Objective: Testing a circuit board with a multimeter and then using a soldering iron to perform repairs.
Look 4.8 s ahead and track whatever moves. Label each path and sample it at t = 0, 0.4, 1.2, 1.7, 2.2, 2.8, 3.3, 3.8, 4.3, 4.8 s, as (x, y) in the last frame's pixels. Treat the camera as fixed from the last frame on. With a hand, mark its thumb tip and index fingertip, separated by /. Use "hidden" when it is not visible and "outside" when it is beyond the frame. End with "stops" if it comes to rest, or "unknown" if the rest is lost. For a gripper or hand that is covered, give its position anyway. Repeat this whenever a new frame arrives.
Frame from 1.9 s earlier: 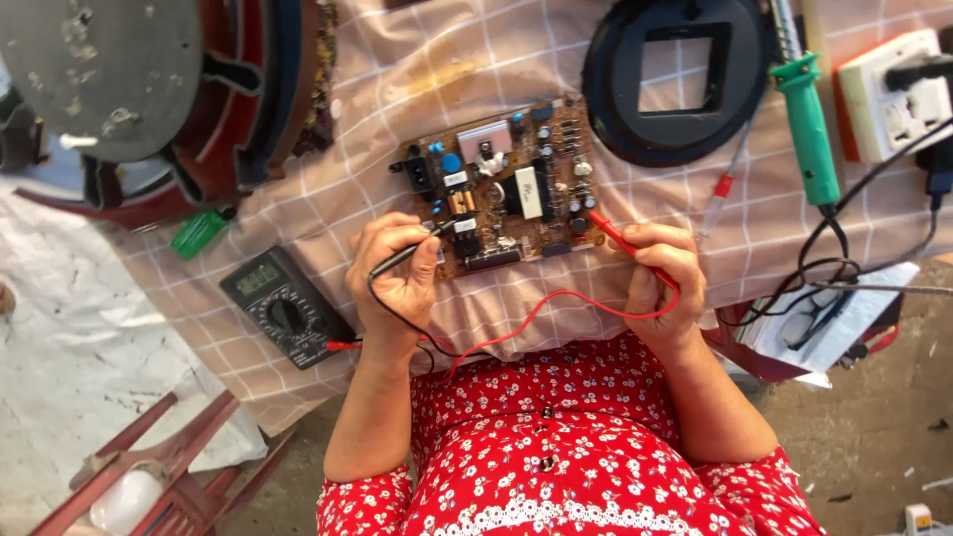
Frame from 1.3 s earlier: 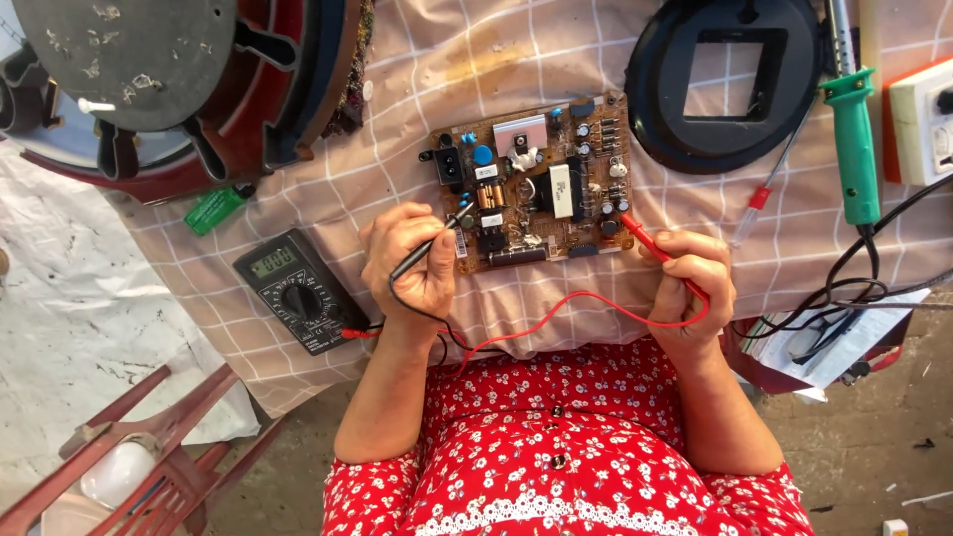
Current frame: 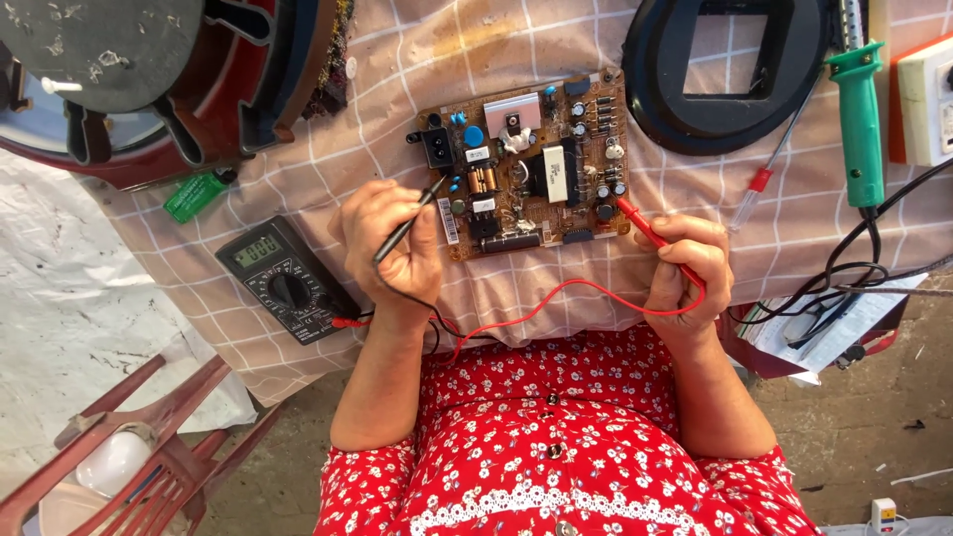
black multimeter probe: (407, 225) (407, 221) (393, 216) (391, 223) (410, 227) (412, 221) (425, 211) (429, 201) (430, 199) (431, 207)
red multimeter probe: (652, 235) (651, 234) (655, 239) (701, 223) (665, 203) (662, 202) (663, 204) (666, 205) (663, 208) (660, 211)
left hand: (432, 206)/(419, 213) (429, 206)/(419, 208) (410, 197)/(406, 204) (410, 206)/(403, 209) (439, 211)/(428, 214) (437, 213)/(425, 211) (449, 198)/(437, 187) (466, 186)/(447, 189) (457, 189)/(441, 190) (453, 203)/(439, 204)
right hand: (669, 259)/(665, 256) (668, 261)/(663, 254) (670, 263)/(664, 259) (727, 255)/(716, 250) (697, 224)/(687, 220) (701, 228)/(686, 218) (700, 228)/(688, 214) (688, 230)/(679, 218) (676, 236)/(666, 230) (697, 256)/(666, 232)

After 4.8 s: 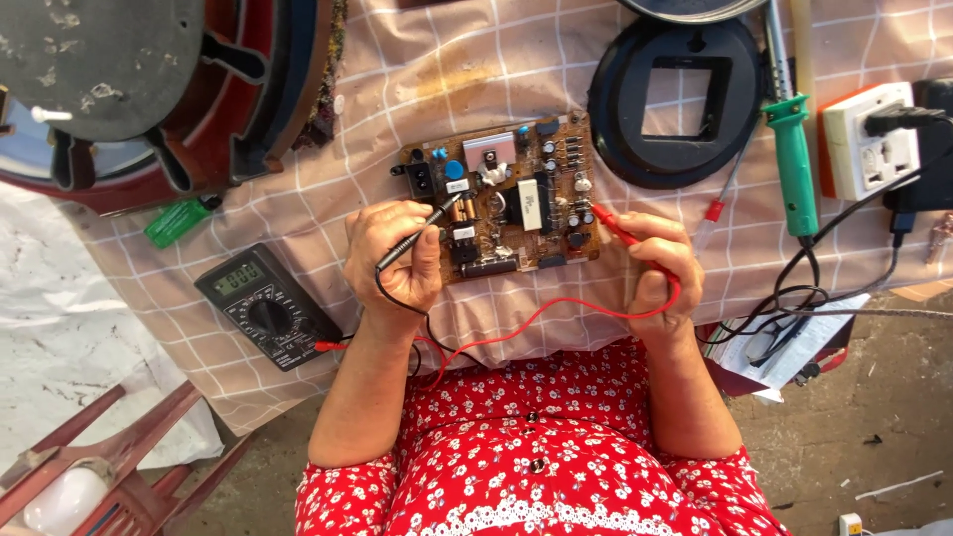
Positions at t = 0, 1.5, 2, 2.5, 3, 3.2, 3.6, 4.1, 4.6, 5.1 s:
black multimeter probe: (417, 232) (449, 220) (445, 223) (443, 221) (440, 215) (442, 216) (441, 215) (423, 219) (425, 214) (443, 210)
red multimeter probe: (625, 237) (636, 226) (628, 254) (627, 192) (614, 197) (601, 205) (620, 197) (624, 193) (618, 190) (617, 188)
left hand: (438, 229)/(425, 230) (474, 209)/(463, 208) (466, 216)/(457, 210) (461, 216)/(454, 214) (463, 209)/(452, 205) (465, 208)/(453, 205) (464, 207)/(452, 204) (448, 215)/(437, 210) (450, 203)/(442, 199) (462, 191)/(455, 194)
right hand: (658, 277)/(631, 256) (668, 261)/(650, 240) (636, 281)/(629, 274) (668, 216)/(643, 211) (618, 217)/(619, 215) (608, 242)/(600, 228) (642, 228)/(628, 211) (652, 222)/(634, 210) (642, 217)/(629, 205) (643, 215)/(627, 203)

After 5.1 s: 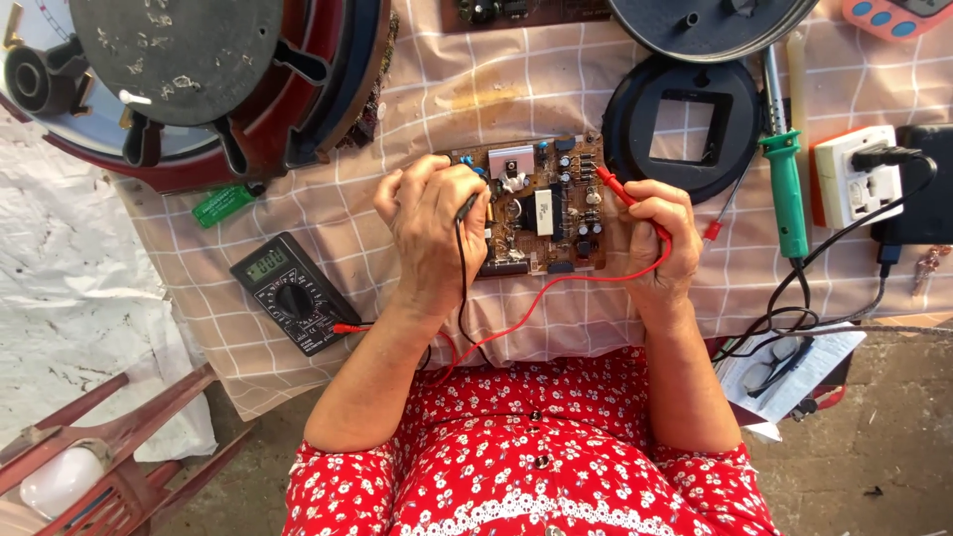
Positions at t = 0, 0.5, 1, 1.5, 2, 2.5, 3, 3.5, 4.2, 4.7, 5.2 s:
black multimeter probe: (469, 204) (446, 181) (447, 176) (447, 175) (429, 183) (451, 191) (445, 189) (399, 204) (407, 198) (409, 213) (423, 205)
left hand: (488, 188)/(481, 191) (472, 170)/(463, 174) (474, 166)/(464, 165) (470, 168)/(459, 153) (451, 173)/(437, 160) (473, 181)/(459, 177) (466, 176)/(450, 179) (415, 189)/(405, 197) (425, 184)/(414, 186) (432, 201)/(420, 198) (448, 193)/(433, 189)
right hand: (647, 220)/(633, 212) (656, 220)/(637, 214) (626, 208)/(646, 213) (617, 204)/(631, 215) (662, 219)/(640, 211) (661, 218)/(637, 208) (660, 220)/(639, 210) (657, 220)/(637, 210) (651, 216)/(641, 209) (656, 217)/(641, 213) (641, 219)/(644, 209)

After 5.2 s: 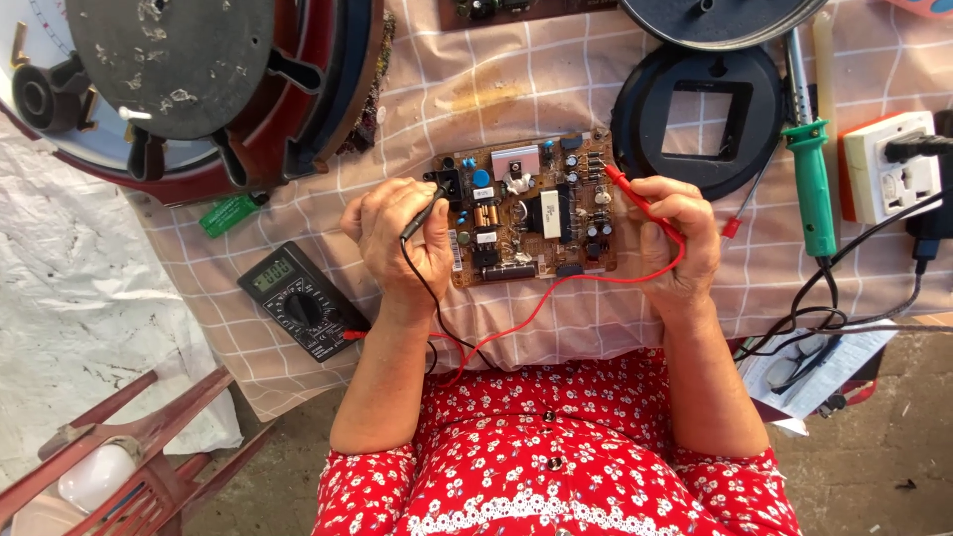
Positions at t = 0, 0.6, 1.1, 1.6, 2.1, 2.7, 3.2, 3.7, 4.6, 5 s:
black multimeter probe: (421, 216) (418, 215) (417, 217) (415, 243) (444, 225) (445, 222) (453, 221) (460, 222) (471, 226) (470, 221)
red multimeter probe: (639, 201) (648, 203) (633, 205) (653, 206) (650, 207) (643, 207) (633, 209) (635, 207) (650, 218) (636, 211)
left hand: (447, 203)/(432, 198) (445, 204)/(431, 198) (445, 203)/(430, 197) (446, 230)/(433, 228) (469, 216)/(453, 212) (473, 216)/(461, 213) (477, 215)/(469, 206) (481, 219)/(475, 209) (495, 222)/(489, 212) (495, 220)/(486, 211)
right hand: (650, 223)/(654, 212) (681, 220)/(667, 217) (650, 229)/(645, 226) (688, 226)/(674, 222) (676, 224)/(662, 222) (673, 225)/(666, 220) (646, 228)/(650, 219) (653, 222)/(645, 219) (689, 237)/(672, 235) (661, 225)/(650, 224)

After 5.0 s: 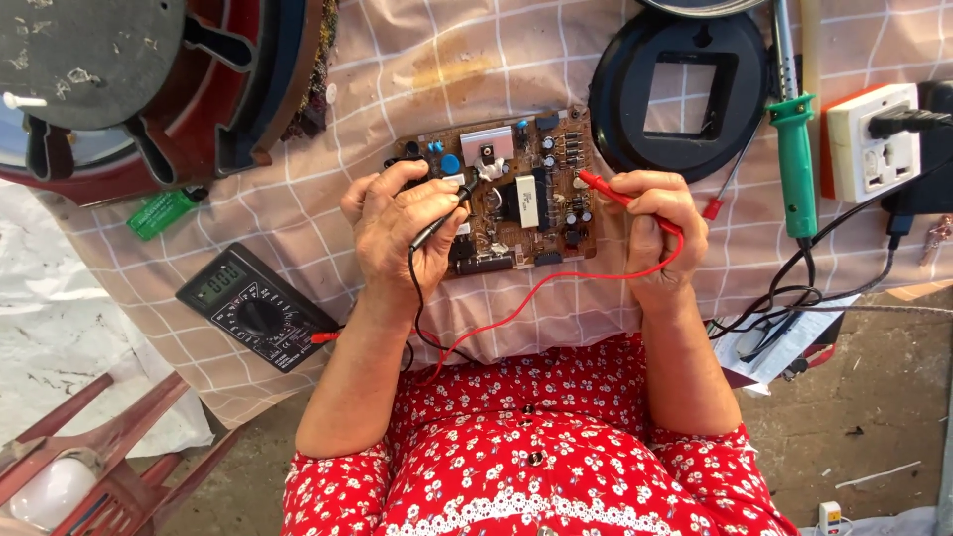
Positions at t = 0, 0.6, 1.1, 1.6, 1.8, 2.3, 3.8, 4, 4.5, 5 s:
black multimeter probe: (441, 216) (438, 219) (440, 216) (409, 232) (407, 237) (405, 251) (411, 235) (409, 235) (404, 254) (432, 245)
red multimeter probe: (619, 198) (613, 197) (596, 202) (601, 200) (621, 208) (622, 213) (637, 214) (636, 208) (646, 216) (657, 228)
left hand: (468, 214)/(458, 203) (464, 215)/(457, 203) (463, 214)/(457, 202) (437, 218)/(429, 216) (434, 223)/(427, 224) (434, 233)/(428, 236) (447, 223)/(436, 221) (446, 221)/(436, 222) (444, 241)/(437, 242) (466, 231)/(452, 235)
right hand: (648, 214)/(634, 211) (639, 212)/(630, 213) (611, 229)/(602, 224) (622, 223)/(610, 219) (653, 228)/(639, 222) (661, 230)/(648, 224) (671, 214)/(654, 216) (673, 211)/(656, 211) (685, 218)/(666, 216) (710, 219)/(690, 223)

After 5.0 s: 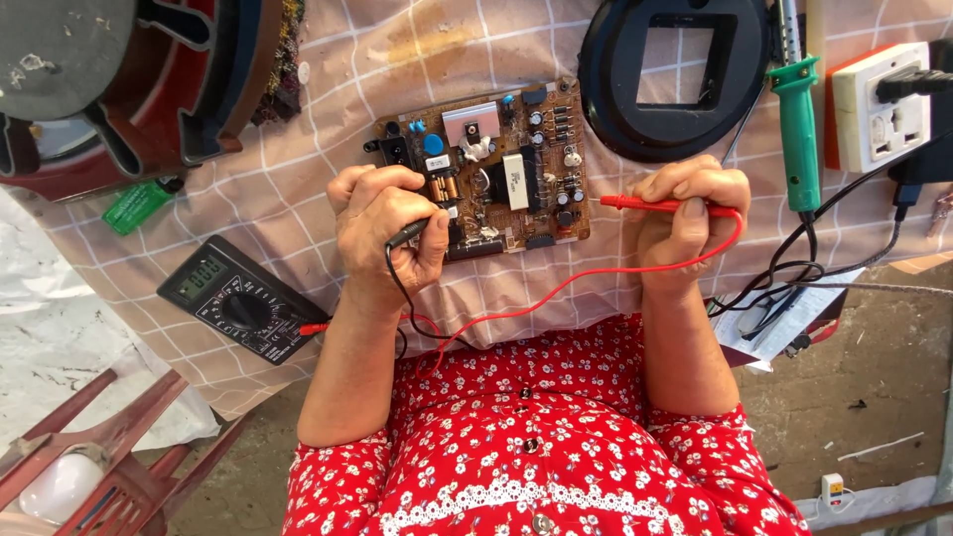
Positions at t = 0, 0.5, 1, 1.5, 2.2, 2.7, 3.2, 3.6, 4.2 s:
black multimeter probe: (412, 231) (415, 231) (414, 231) (378, 288) (390, 263) (392, 259) (391, 261) (387, 267) (390, 270)
red multimeter probe: (649, 205) (604, 229) (611, 222) (642, 254) (620, 235) (615, 242) (615, 240) (631, 242) (611, 248)
left hand: (447, 215)/(434, 220) (450, 216)/(437, 220) (450, 218)/(437, 221) (413, 273)/(403, 270) (422, 247)/(411, 244) (423, 245)/(409, 242) (420, 243)/(408, 243) (417, 250)/(407, 248) (417, 254)/(411, 254)
right hand: (704, 195)/(684, 199) (620, 234)/(615, 246) (632, 226)/(624, 226) (681, 271)/(669, 259) (652, 251)/(644, 245) (641, 259)/(635, 254) (641, 254)/(628, 252) (668, 261)/(653, 253) (641, 272)/(636, 268)

